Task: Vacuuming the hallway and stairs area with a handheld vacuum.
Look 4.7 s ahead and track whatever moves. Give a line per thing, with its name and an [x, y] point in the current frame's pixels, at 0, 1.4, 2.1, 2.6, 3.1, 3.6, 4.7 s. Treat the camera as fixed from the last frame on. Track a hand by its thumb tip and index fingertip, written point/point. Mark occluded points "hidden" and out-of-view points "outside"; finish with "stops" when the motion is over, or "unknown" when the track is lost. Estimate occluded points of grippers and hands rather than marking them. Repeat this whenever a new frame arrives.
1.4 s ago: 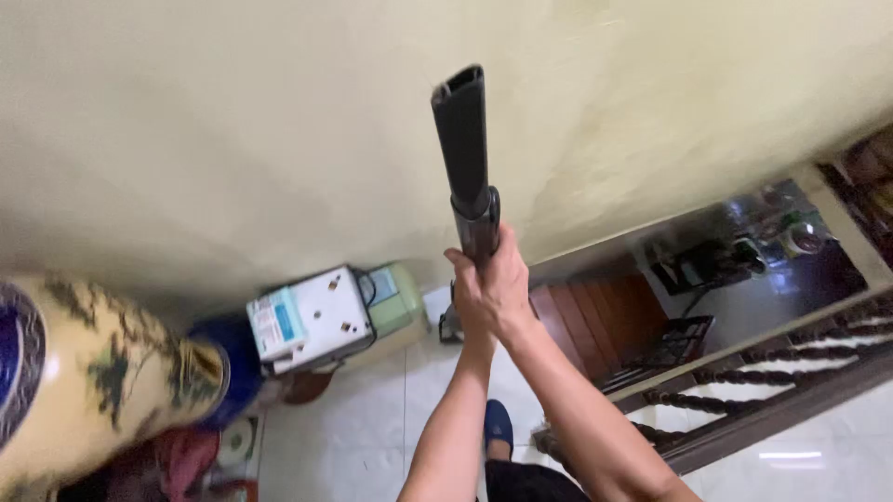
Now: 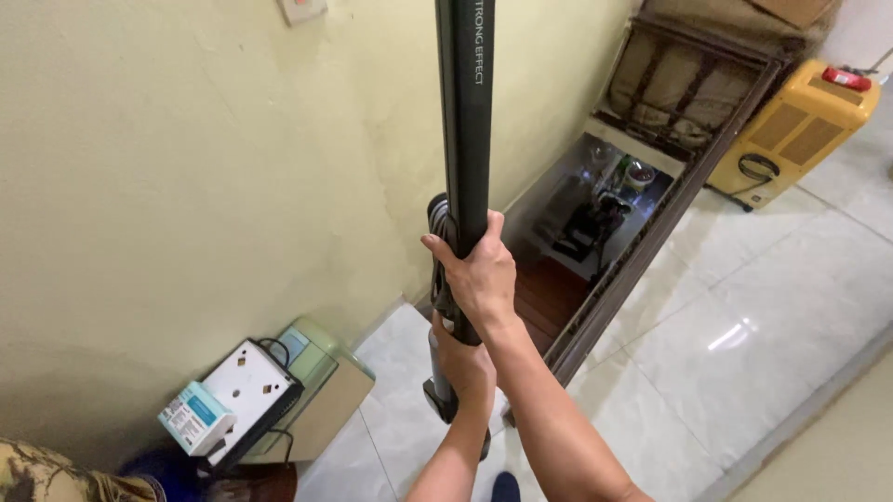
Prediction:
black handheld stick vacuum: [463, 265] [568, 407] outside outside outside outside outside
left hand: [485, 316]/[425, 308] [594, 371]/[549, 300] [715, 437]/[726, 453] [834, 413]/[862, 455] [846, 398]/[873, 430] outside/[853, 414] outside
right hand: [427, 238]/[478, 217] [543, 428]/[589, 409] [727, 460]/[796, 462] outside outside outside outside

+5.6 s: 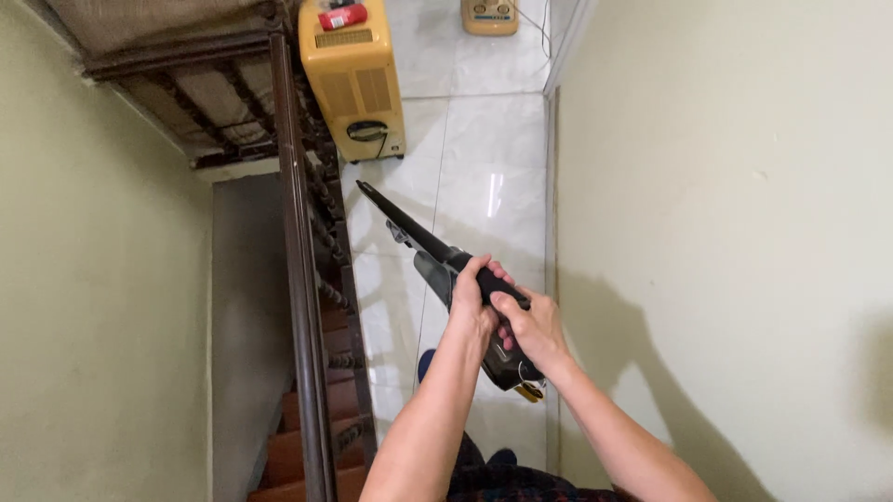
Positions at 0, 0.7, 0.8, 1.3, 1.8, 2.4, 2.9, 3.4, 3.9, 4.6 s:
black handheld stick vacuum: [453, 272] [417, 194] [421, 189] [449, 174] [475, 143] [485, 98] [526, 86] [554, 104] [556, 92] [555, 90]
left hand: [486, 252]/[491, 265] [454, 190]/[459, 196] [457, 185]/[461, 194] [486, 178]/[488, 185] [506, 152]/[505, 159] [509, 113]/[508, 119] [549, 106]/[545, 111] [574, 135]/[573, 140] [574, 118]/[575, 131] [580, 104]/[586, 123]
right hand: [498, 291]/[497, 307] [455, 199]/[456, 217] [458, 193]/[460, 212] [481, 181]/[486, 197] [505, 146]/[506, 167] [508, 106]/[507, 128] [540, 88]/[537, 110] [565, 107]/[554, 129] [569, 91]/[558, 112] [570, 103]/[557, 123]

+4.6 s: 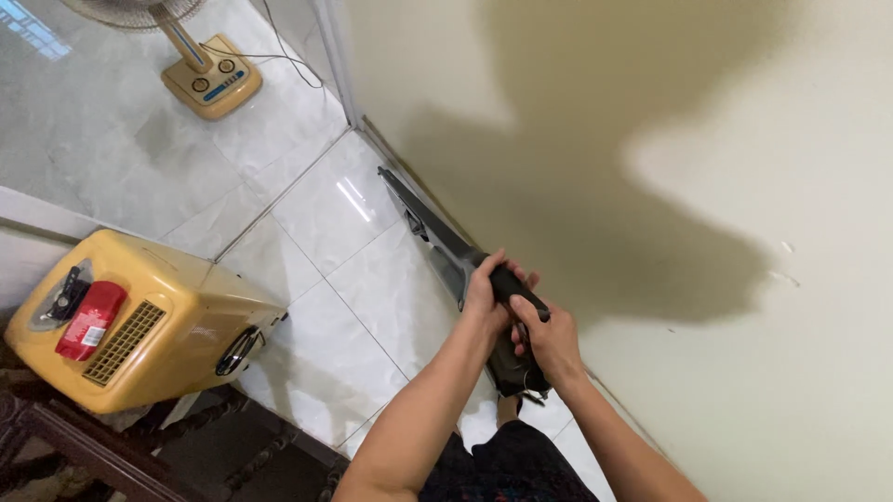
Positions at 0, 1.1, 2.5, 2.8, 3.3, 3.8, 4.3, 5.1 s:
black handheld stick vacuum: [467, 265] [545, 294] [502, 457] outside outside outside outside [519, 501]
left hand: [497, 248]/[521, 265] [566, 277]/[566, 287] [507, 396]/[514, 408] [459, 449]/[466, 459] [450, 498]/outside [438, 457]/[448, 465] [441, 437]/[452, 444] [520, 429]/[530, 441]
right hand: [518, 298]/[516, 318] [597, 343]/[606, 346] [577, 489]/[588, 472] outside outside outside outside outside

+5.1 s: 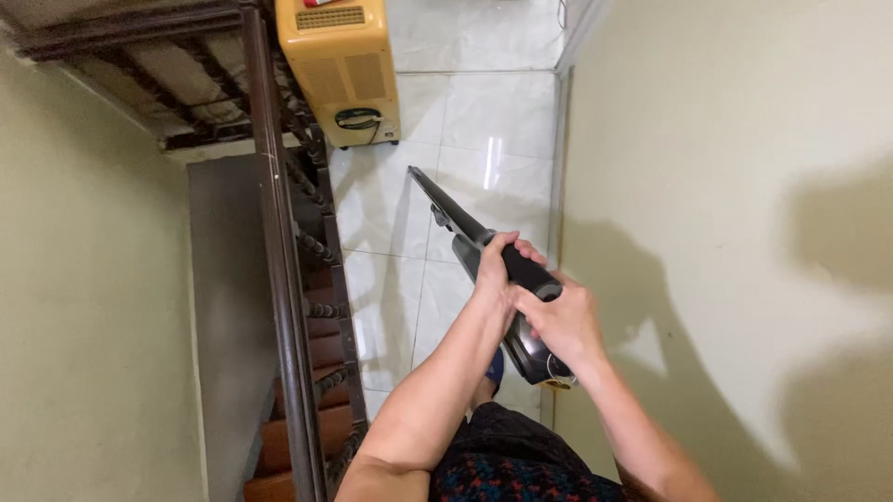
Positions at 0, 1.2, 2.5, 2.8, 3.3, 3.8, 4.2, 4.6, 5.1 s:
black handheld stick vacuum: [479, 247] [512, 305] [478, 176] [502, 151] [561, 196] [605, 255] [586, 268] [575, 267] [579, 272]
left hand: [516, 231]/[513, 245] [550, 295]/[546, 308] [510, 184]/[504, 192] [531, 166]/[524, 173] [586, 213]/[576, 223] [626, 274]/[615, 283] [610, 280]/[602, 290] [604, 280]/[598, 291] [613, 295]/[604, 305]
right hand: [512, 291]/[530, 296] [543, 360]/[554, 370] [505, 210]/[493, 238] [515, 193]/[502, 219] [567, 238]/[550, 261] [625, 308]/[603, 335] [624, 321]/[605, 348] [613, 320]/[593, 350] [608, 329]/[587, 352]

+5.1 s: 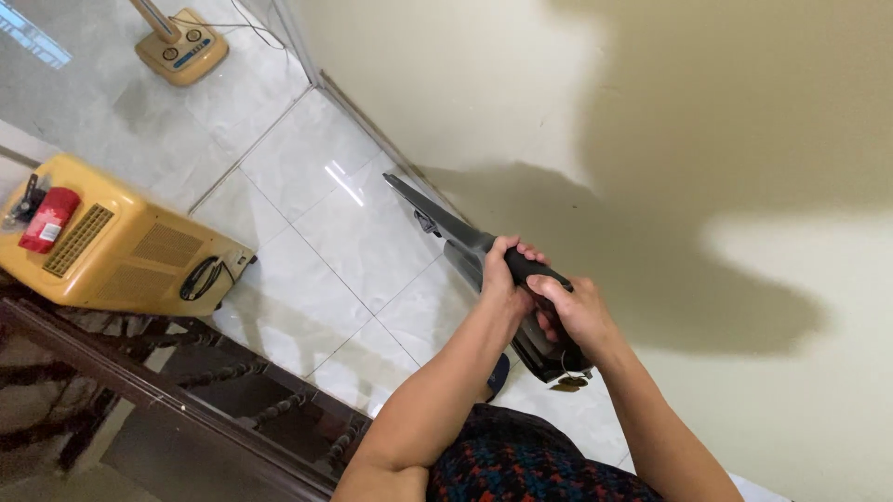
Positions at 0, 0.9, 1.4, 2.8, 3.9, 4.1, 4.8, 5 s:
black handheld stick vacuum: [477, 251] [508, 298] [617, 300] [459, 281] [338, 168] [324, 162] [332, 170] [324, 181]
left hand: [515, 236]/[517, 249] [538, 266]/[544, 278] [639, 271]/[643, 284] [481, 244]/[489, 253] [352, 147]/[361, 154] [338, 137]/[349, 146] [336, 127]/[350, 128] [324, 138]/[337, 135]
right hand: [535, 278]/[539, 307] [587, 312]/[583, 331] [703, 324]/[700, 353] [529, 275]/[545, 299] [380, 154]/[401, 171] [365, 137]/[386, 154] [365, 102]/[386, 118] [355, 114]/[386, 129]

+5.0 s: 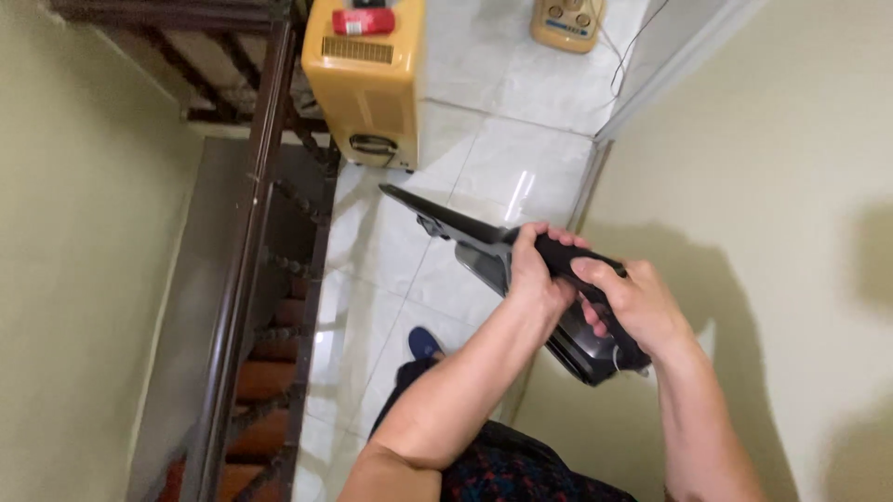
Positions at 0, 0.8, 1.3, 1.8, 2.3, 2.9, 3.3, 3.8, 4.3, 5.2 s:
black handheld stick vacuum: [500, 251] [435, 163] [466, 102] [430, 106] [372, 168] [398, 89] [423, 61] [501, 114] [479, 87] [463, 98]
left hand: [544, 224]/[553, 236] [466, 120]/[480, 130] [481, 54]/[499, 53] [421, 49]/[440, 42] [348, 125]/[364, 115] [354, 56]/[364, 41] [382, 32]/[390, 15] [454, 102]/[454, 87] [426, 84]/[428, 68] [417, 105]/[422, 91]
right hand: [581, 265]/[583, 296] [510, 128]/[535, 160] [536, 29]/[572, 50] outside/[504, 7] [388, 73]/[419, 65] outside outside [468, 23]/[474, 12] outside [443, 21]/[449, 20]

